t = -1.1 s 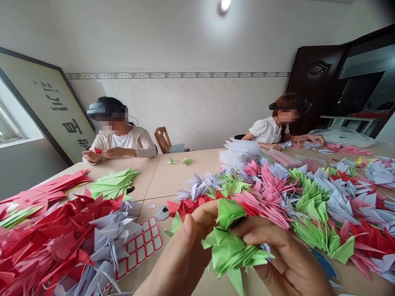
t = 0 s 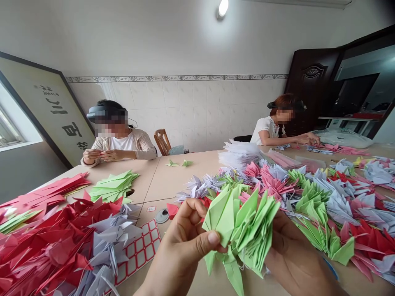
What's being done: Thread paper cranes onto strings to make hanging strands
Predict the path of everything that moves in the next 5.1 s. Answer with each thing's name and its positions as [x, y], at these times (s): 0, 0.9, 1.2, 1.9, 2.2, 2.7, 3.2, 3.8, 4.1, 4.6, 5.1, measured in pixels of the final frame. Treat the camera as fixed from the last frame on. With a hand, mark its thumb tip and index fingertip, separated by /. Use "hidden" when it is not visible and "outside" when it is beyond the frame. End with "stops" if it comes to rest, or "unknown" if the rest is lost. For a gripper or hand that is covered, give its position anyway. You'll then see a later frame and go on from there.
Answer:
bundle of strung green paper cranes: [244, 226] [248, 224] [249, 223] [242, 229] [241, 239] [226, 233] [222, 237] [227, 232] [231, 238] [230, 240] [235, 224]
left hand: [222, 235]/[208, 220] [220, 231]/[214, 223] [218, 224]/[210, 225] [221, 228]/[220, 216] [227, 230]/[228, 215] [236, 247]/[226, 207] [221, 237]/[214, 213] [229, 233]/[232, 219] [232, 234]/[230, 239] [235, 249]/[238, 257] [233, 224]/[235, 216]
right hand: [260, 226]/[246, 207] [267, 222]/[256, 200] [264, 222]/[257, 203] [258, 229]/[240, 205] [251, 237]/[233, 217] [232, 246]/[223, 222] [225, 276]/[227, 208] [223, 244]/[218, 233] [223, 260]/[227, 255] [237, 256]/[241, 280] [230, 234]/[240, 249]

